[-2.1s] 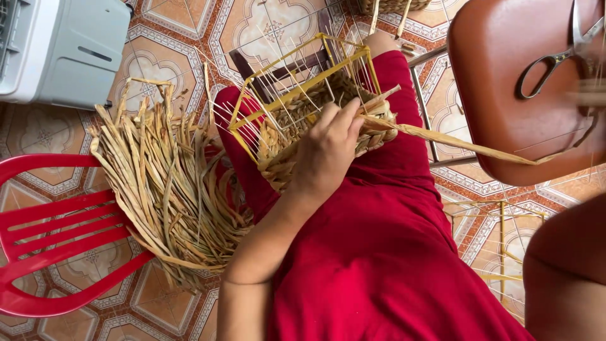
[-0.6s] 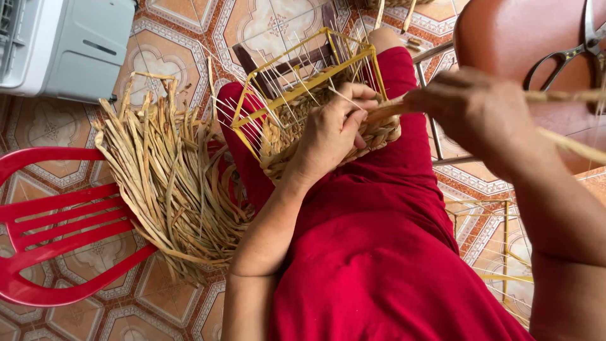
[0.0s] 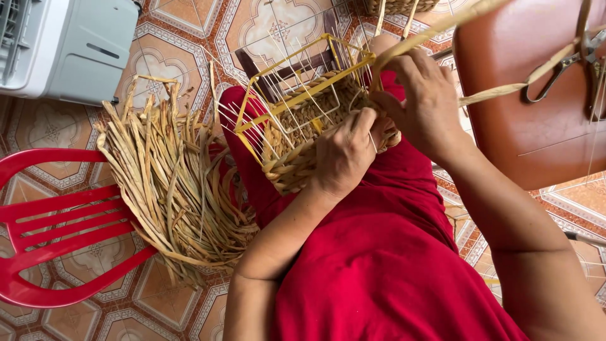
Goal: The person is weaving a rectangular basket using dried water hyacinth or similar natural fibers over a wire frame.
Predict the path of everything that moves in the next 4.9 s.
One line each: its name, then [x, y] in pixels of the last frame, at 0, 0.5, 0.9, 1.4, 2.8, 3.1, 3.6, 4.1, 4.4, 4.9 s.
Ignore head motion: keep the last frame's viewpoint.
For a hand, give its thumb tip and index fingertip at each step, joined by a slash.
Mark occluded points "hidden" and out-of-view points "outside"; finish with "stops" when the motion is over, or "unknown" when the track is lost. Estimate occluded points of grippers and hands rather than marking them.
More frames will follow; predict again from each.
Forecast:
woven basket on yellow wire frame: [308, 114] [310, 115] [312, 116] [312, 116] [311, 113] [289, 91] [318, 102] stops
dried water hyacinth strand: [426, 35] [395, 36] [302, 80] [327, 82] [391, 44] [226, 49] [292, 77] [363, 146] [349, 121] [284, 99]
dried water hyacinth strand: [497, 92] [508, 114] [413, 123] [435, 129] [489, 16] [350, 20] [357, 128] [331, 168] [293, 157] [268, 149]
left hand: [381, 117]/[373, 117] [378, 98]/[374, 104] [376, 102]/[379, 93] [361, 117]/[370, 104] [389, 74]/[384, 63] [300, 32]/[295, 35] [232, 121]/[232, 113] [253, 139]/[247, 130] [249, 139]/[250, 132] [253, 126]/[256, 126]
right hand: [375, 98]/[382, 66] [386, 87]/[382, 71] [408, 74]/[395, 82] [434, 73]/[423, 72] [401, 88]/[397, 64] [414, 97]/[409, 88] [403, 91]/[398, 72] [383, 101]/[384, 72] [291, 140]/[275, 123] [264, 136]/[265, 129]

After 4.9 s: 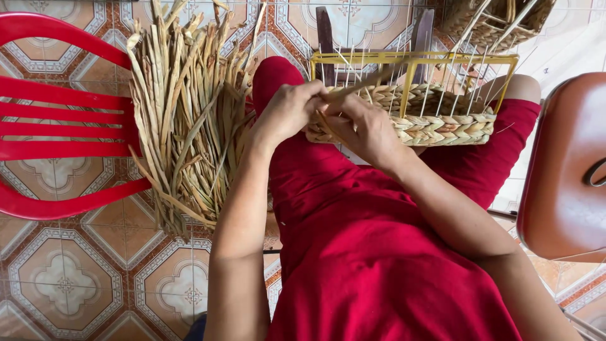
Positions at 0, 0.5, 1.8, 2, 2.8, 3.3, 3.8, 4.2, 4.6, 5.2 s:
dried water hyacinth strand: [374, 80] [476, 140] [382, 154] [384, 138] [384, 128] [418, 81] [388, 43] [393, 103] [411, 114] [398, 102]
dried water hyacinth strand: [327, 123] [390, 170] [384, 40] [453, 104] [390, 112] [386, 121] [463, 159] [408, 145] [411, 143] [515, 110]
left hand: [322, 93]/[325, 94] [325, 91]/[333, 91] [337, 92]/[336, 90] [340, 99]/[342, 99] [338, 89]/[343, 92] [349, 116]/[350, 106] [348, 96]/[352, 93] [352, 95]/[354, 95] [354, 98]/[359, 99] [373, 114]/[376, 113]
right hand: [339, 110]/[341, 102] [382, 122]/[391, 110] [370, 93]/[364, 98] [376, 108]/[372, 95] [404, 130]/[416, 121] [399, 107]/[386, 99] [367, 100]/[363, 100] [404, 102]/[410, 84] [414, 127]/[430, 124] [403, 110]/[408, 104]

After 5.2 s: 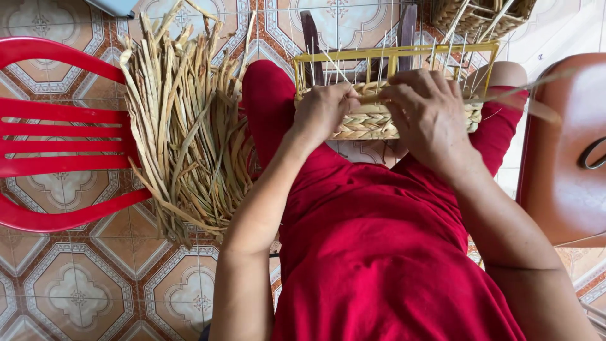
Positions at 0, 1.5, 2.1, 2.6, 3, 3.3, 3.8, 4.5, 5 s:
dried water hyacinth strand: [379, 98] [400, 148] [373, 128] [411, 59] [452, 86] [401, 106] [403, 106] [402, 172] [400, 93]
dried water hyacinth strand: [492, 97] [386, 108] [412, 114] [488, 134] [474, 167] [400, 125] [392, 119] [475, 121] [425, 128]
left hand: [358, 111]/[360, 109] [350, 103]/[357, 98] [345, 93]/[343, 68] [360, 99]/[354, 100] [362, 101]/[366, 98] [370, 98]/[375, 96] [374, 97]/[363, 81] [375, 108]/[371, 111] [386, 117]/[377, 114]
right hand: [385, 104]/[389, 98] [402, 106]/[412, 94] [384, 142]/[391, 131] [381, 105]/[378, 97] [379, 101]/[382, 98] [409, 104]/[423, 93] [409, 107]/[423, 106] [384, 100]/[391, 98] [417, 85]/[429, 77]

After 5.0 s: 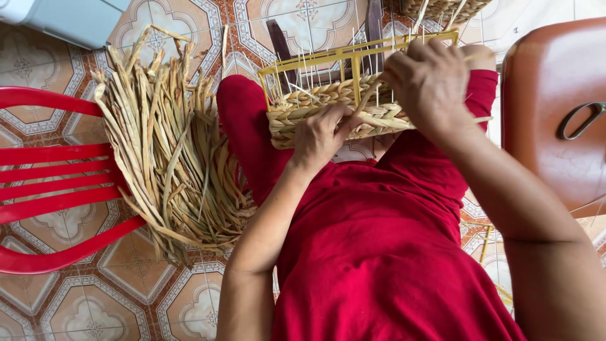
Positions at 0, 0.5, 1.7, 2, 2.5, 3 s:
woven basket on yellow wire frame: [360, 97] [355, 98] [352, 97] [344, 103] [342, 103] [347, 98]
dried water hyacinth strand: [369, 93] [351, 59] [407, 109] [435, 104] [398, 123] [390, 138]
dried water hyacinth strand: [398, 124] [452, 125] [390, 126] [391, 129] [387, 79] [370, 66]
left hand: [358, 119]/[349, 117] [343, 97]/[338, 105] [345, 105]/[347, 100] [347, 116]/[354, 102] [357, 106]/[355, 102] [355, 98]/[355, 97]
right hand: [383, 83]/[394, 74] [371, 83]/[363, 70] [454, 92]/[446, 92] [441, 116]/[416, 129] [451, 73]/[409, 84] [374, 103]/[372, 102]

